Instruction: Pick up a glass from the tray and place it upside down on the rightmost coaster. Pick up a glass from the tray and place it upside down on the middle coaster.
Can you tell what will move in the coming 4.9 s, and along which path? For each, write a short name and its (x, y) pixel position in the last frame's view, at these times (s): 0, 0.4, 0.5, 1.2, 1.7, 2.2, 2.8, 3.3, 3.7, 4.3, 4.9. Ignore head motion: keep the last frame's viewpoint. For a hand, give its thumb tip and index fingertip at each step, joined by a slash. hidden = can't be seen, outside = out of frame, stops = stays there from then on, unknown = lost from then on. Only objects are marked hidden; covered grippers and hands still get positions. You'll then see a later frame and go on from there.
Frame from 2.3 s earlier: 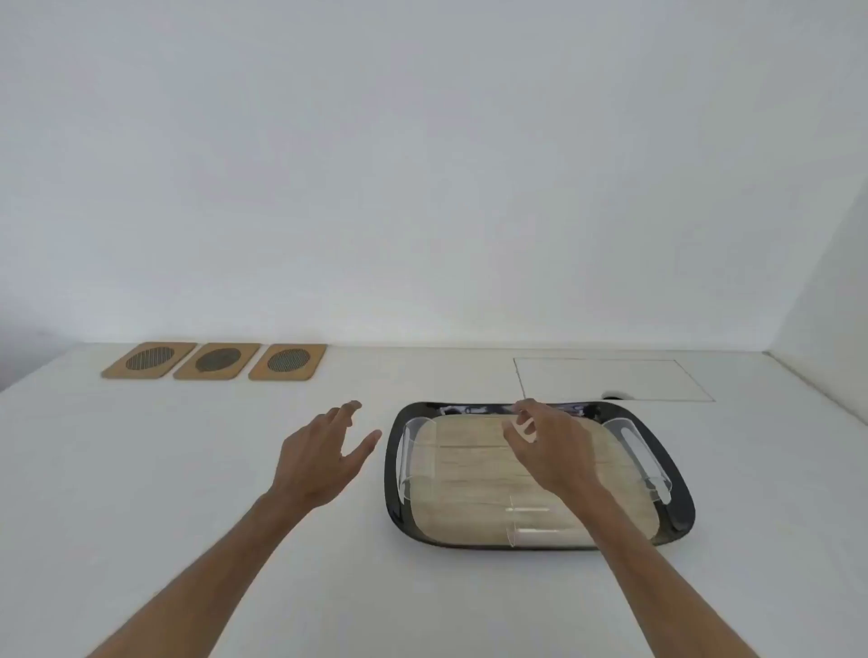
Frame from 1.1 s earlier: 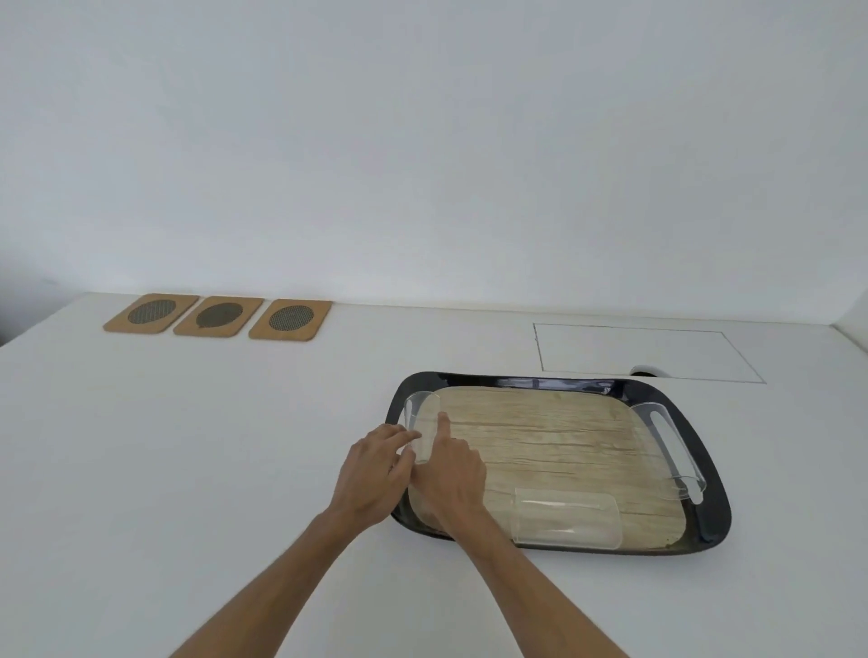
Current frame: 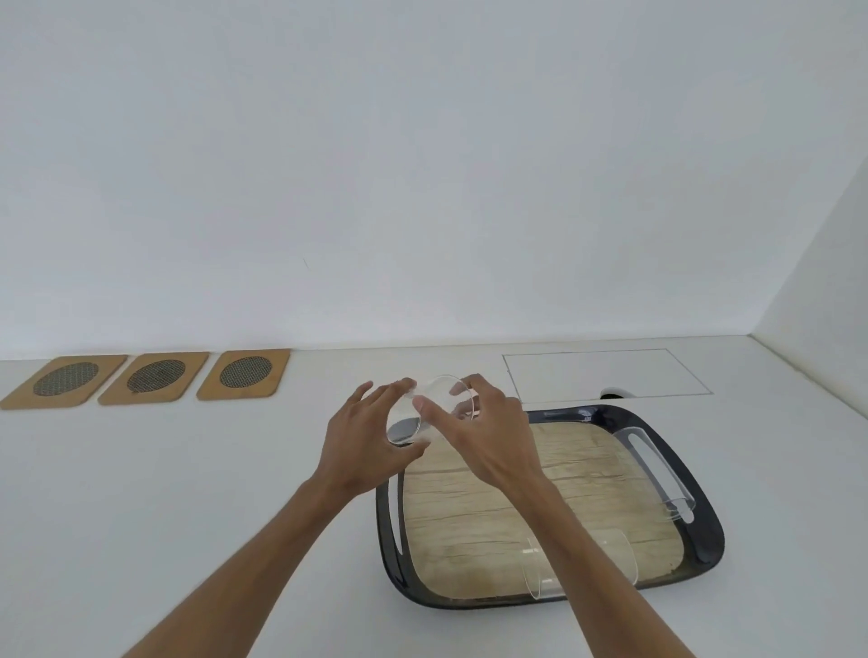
clear drinking glass: (431, 410) (393, 388) (383, 388) (301, 381) (262, 366) (244, 357) (236, 346) stops
left hand: (427, 439)/(408, 381) (407, 426)/(381, 391) (400, 425)/(372, 390) (322, 417)/(288, 370) (238, 446)/(223, 415) (227, 447)/(217, 413) (227, 446)/(214, 411) (228, 447)/(216, 414) (230, 453)/(222, 432) (350, 502)/(341, 495) (553, 576)/(519, 519)
right hand: (418, 401)/(445, 393) (372, 418)/(406, 364) (360, 417)/(396, 360) (270, 402)/(311, 364) (241, 390)/(274, 356) (226, 372)/(254, 346) (216, 362)/(245, 335) (224, 373)/(265, 340) (268, 404)/(282, 405) (428, 485)/(437, 472) (579, 599)/(564, 528)

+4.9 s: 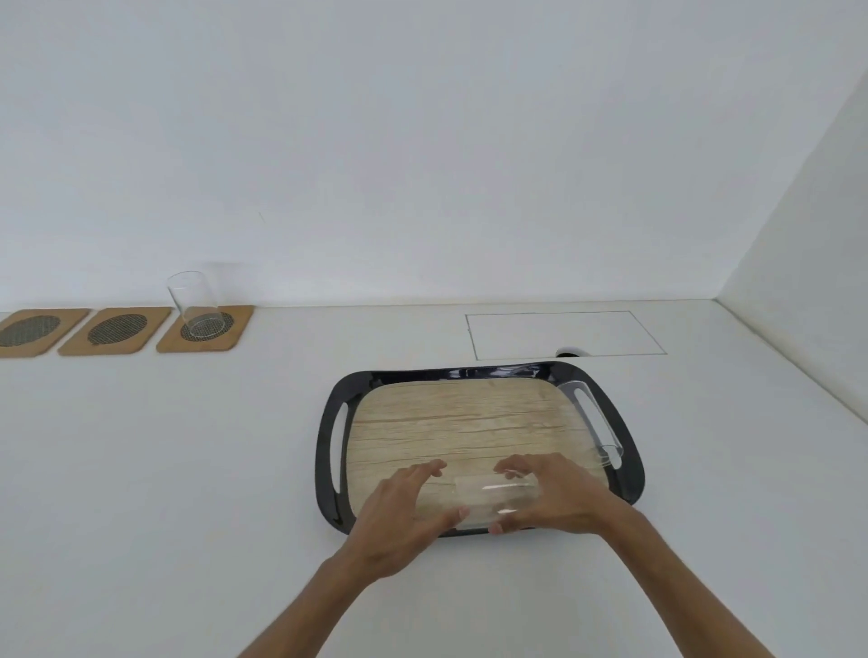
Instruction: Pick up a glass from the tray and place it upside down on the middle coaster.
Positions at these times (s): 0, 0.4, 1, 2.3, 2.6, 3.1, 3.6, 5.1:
clear drinking glass: (494, 499) (491, 487) (472, 428) (371, 392) (277, 376) (159, 360) (113, 334) (101, 303)
left hand: (466, 507)/(447, 460) (490, 520)/(474, 456) (472, 473)/(452, 413) (391, 446)/(366, 403) (297, 422)/(275, 374) (120, 441)/(130, 406) (23, 437)/(52, 405) (26, 411)/(30, 381)
right hand: (489, 528)/(492, 470) (502, 518)/(488, 461) (469, 468)/(450, 364) (334, 440)/(364, 377) (233, 411)/(277, 357) (103, 385)/(171, 343) (73, 357)/(123, 316) (75, 319)/(111, 293)

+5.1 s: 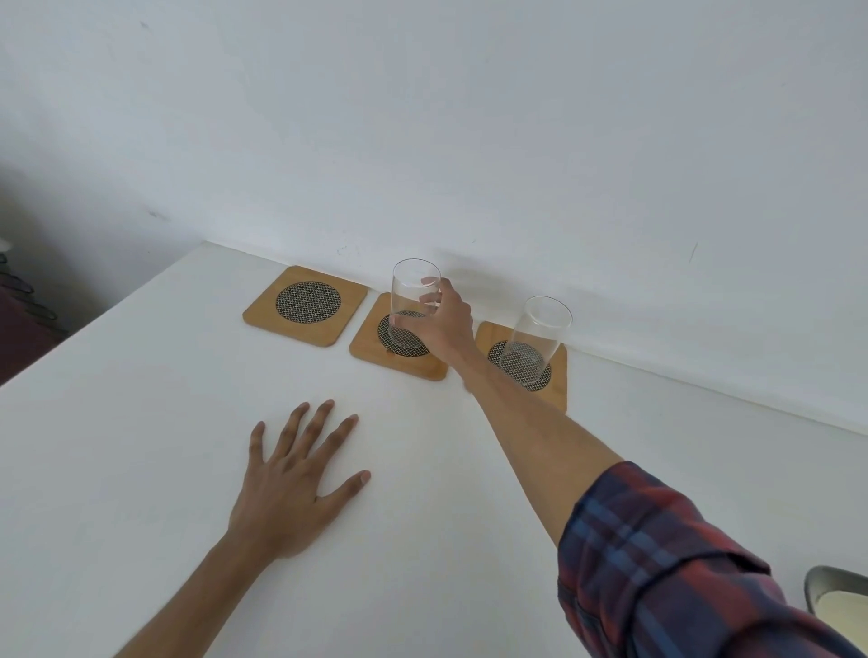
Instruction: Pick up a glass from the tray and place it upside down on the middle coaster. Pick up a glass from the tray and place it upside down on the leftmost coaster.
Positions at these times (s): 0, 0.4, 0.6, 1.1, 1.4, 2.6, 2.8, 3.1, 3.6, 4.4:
left hand: (359, 470)/(349, 409) (359, 473)/(351, 410) (360, 475)/(351, 411) (359, 475)/(339, 430) (491, 572)/(470, 536) outside outside outside outside outside
right hand: (389, 321)/(423, 289) (402, 358)/(438, 321) (438, 398)/(455, 390) (618, 534)/(638, 547) outside outside outside outside outside outside

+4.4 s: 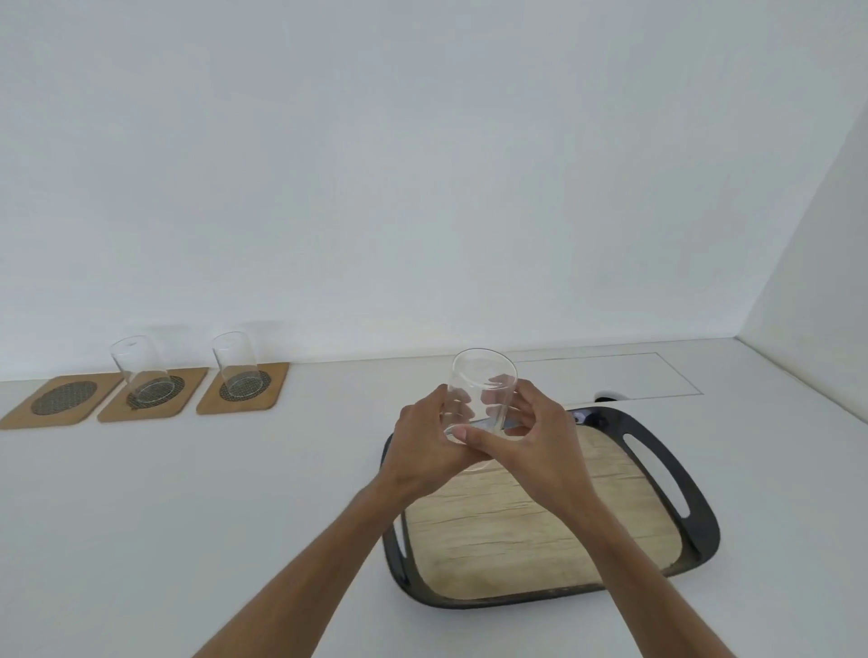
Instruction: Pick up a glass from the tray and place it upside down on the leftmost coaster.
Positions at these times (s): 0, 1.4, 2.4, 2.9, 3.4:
clear drinking glass: (479, 395) (78, 402) (48, 381) (50, 371) (50, 373)
left hand: (495, 452)/(468, 409) (88, 468)/(81, 447) outside stops
right hand: (451, 437)/(479, 383) (62, 435)/(114, 393) (30, 402)/(65, 372) (26, 391)/(66, 363) (21, 402)/(86, 356)

